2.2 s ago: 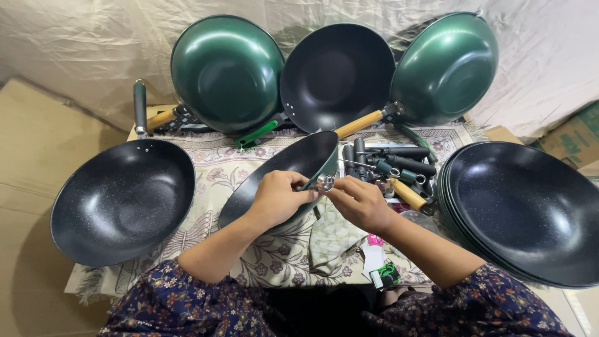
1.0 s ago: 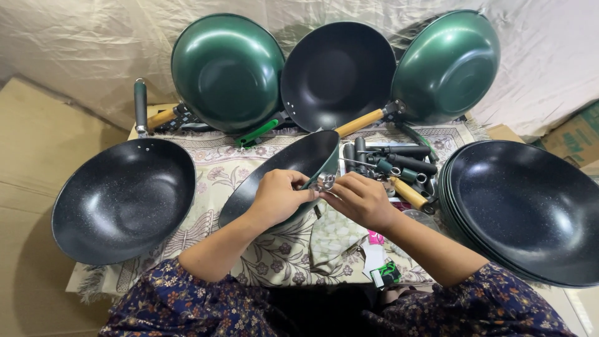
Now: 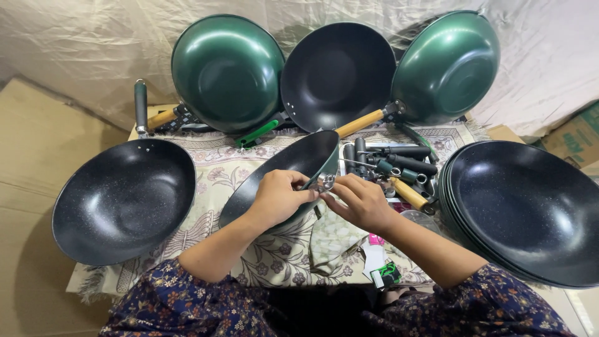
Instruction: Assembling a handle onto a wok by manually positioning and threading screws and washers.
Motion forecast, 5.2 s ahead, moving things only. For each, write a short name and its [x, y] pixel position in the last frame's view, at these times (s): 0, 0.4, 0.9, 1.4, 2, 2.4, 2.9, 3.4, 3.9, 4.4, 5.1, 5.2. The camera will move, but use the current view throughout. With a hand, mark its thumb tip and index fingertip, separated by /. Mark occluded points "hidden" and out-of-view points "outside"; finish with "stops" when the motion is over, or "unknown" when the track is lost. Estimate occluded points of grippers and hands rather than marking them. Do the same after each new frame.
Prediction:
silver metal handle bracket: [325, 182] [326, 181] [327, 178] [325, 176] [326, 176] [325, 175] [327, 177] [326, 174] [327, 176] [328, 175] stops
left hand: [316, 194]/[311, 188] [315, 194]/[312, 188] [317, 192]/[312, 185] [315, 191]/[311, 183] [316, 193]/[312, 184] [314, 193]/[311, 184] [317, 194]/[314, 185] [314, 193]/[312, 183] [316, 195]/[314, 185] [319, 195]/[315, 181] [323, 184]/[312, 162] [323, 184]/[311, 163]

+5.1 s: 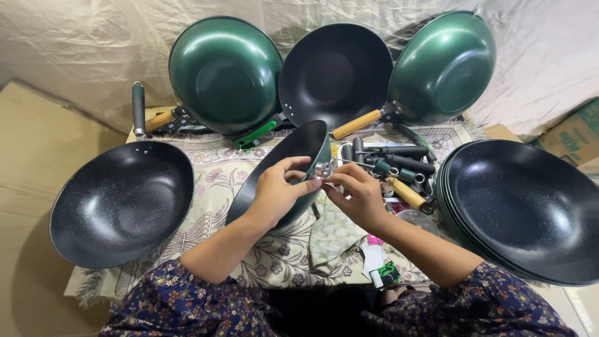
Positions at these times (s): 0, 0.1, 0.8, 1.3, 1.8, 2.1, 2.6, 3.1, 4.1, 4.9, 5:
green wok with black interior, no handle: [278, 175] [278, 176] [280, 176] [280, 176] [279, 177] [279, 177] [281, 177] [284, 188] [274, 197] [281, 195] [281, 195]
silver metal handle bracket: [323, 169] [323, 171] [326, 176] [327, 175] [327, 176] [327, 175] [329, 174] [342, 197] [341, 226] [354, 225] [354, 225]
left hand: [321, 184]/[310, 163] [321, 185]/[309, 163] [320, 193]/[313, 162] [317, 197]/[315, 164] [317, 197]/[315, 165] [318, 197]/[315, 164] [319, 197]/[316, 163] [328, 211]/[331, 180] [324, 235]/[329, 216] [404, 236]/[403, 235] [410, 235]/[407, 235]
right hand: [325, 183]/[323, 177] [326, 184]/[323, 178] [321, 185]/[324, 181] [323, 184]/[327, 180] [324, 185]/[324, 180] [324, 183]/[327, 179] [324, 186]/[325, 184] [338, 160]/[340, 186] [339, 198]/[340, 208] [413, 224]/[416, 224] [416, 224]/[418, 226]

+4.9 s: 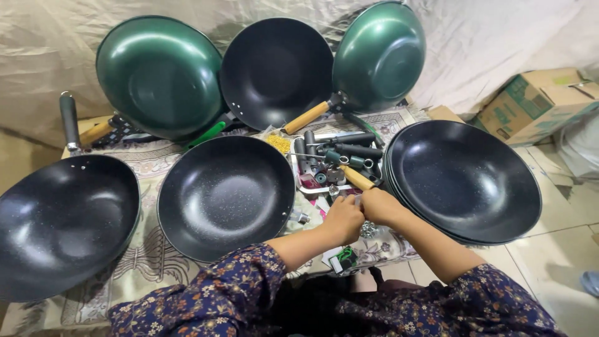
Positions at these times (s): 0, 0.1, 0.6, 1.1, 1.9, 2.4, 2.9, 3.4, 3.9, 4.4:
small silver screw: hidden hidden hidden hidden hidden [299, 194] [282, 199] [280, 204] hidden hidden
left hand: [358, 224]/[357, 223] [363, 222]/[361, 222] [364, 225]/[358, 223] [363, 224]/[360, 221] [359, 226]/[356, 222] [292, 201]/[295, 191] [280, 205]/[282, 202] [286, 212]/[286, 209] [288, 223]/[288, 218] [285, 221]/[283, 219]
right hand: [365, 211]/[369, 210] [369, 210]/[372, 212] [366, 208]/[369, 211] [365, 212]/[369, 210] [364, 211]/[367, 209] [303, 193]/[305, 189] [284, 200]/[285, 196] [284, 205]/[281, 203] [289, 214]/[290, 214] [288, 210]/[290, 214]

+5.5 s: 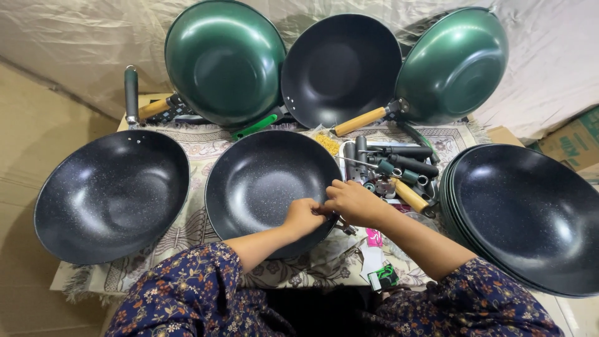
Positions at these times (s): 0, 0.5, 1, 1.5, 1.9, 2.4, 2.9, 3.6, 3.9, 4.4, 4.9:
left hand: [323, 219]/[324, 214] [325, 220]/[326, 213] [324, 219]/[327, 213] [369, 220]/[365, 217] [403, 237]/[399, 232] [407, 230]/[400, 233] [407, 232]/[399, 235] [405, 235]/[400, 231] [401, 225]/[399, 221] [335, 204]/[337, 181] [331, 236]/[333, 207]
right hand: [341, 206]/[330, 211] [347, 208]/[334, 210] [348, 207]/[336, 210] [380, 215]/[379, 212] [408, 229]/[411, 230] [410, 222]/[412, 225] [410, 223]/[410, 226] [409, 222]/[411, 224] [409, 216]/[415, 216] [353, 206]/[355, 206] [343, 196]/[345, 199]

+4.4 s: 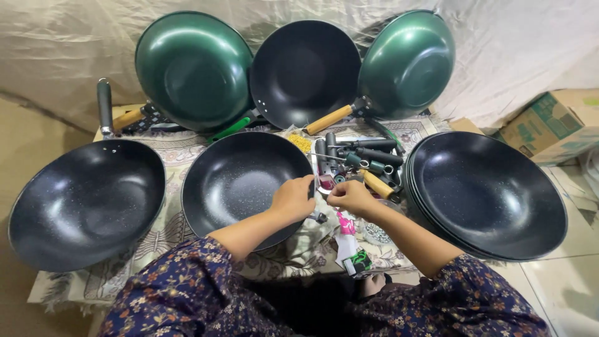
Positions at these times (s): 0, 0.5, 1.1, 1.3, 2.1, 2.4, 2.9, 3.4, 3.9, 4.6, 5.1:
green wok with black interior, no handle: [248, 191] [255, 193] [246, 185] [241, 181] [233, 173] stops
silver metal handle bracket: [319, 217] [323, 217] [311, 193] [305, 185] [291, 164] stops
left hand: [310, 202]/[311, 179] [309, 234]/[309, 205] [298, 207]/[297, 186] [292, 197]/[294, 180] [279, 183]/[280, 165] stops
right hand: [329, 202]/[331, 202] [318, 194]/[321, 197] [311, 172]/[311, 173] [307, 167]/[306, 167] [289, 161]/[289, 158] [290, 159]/[289, 156] [290, 163]/[291, 155] [290, 165]/[291, 152] [293, 163]/[292, 159] stops

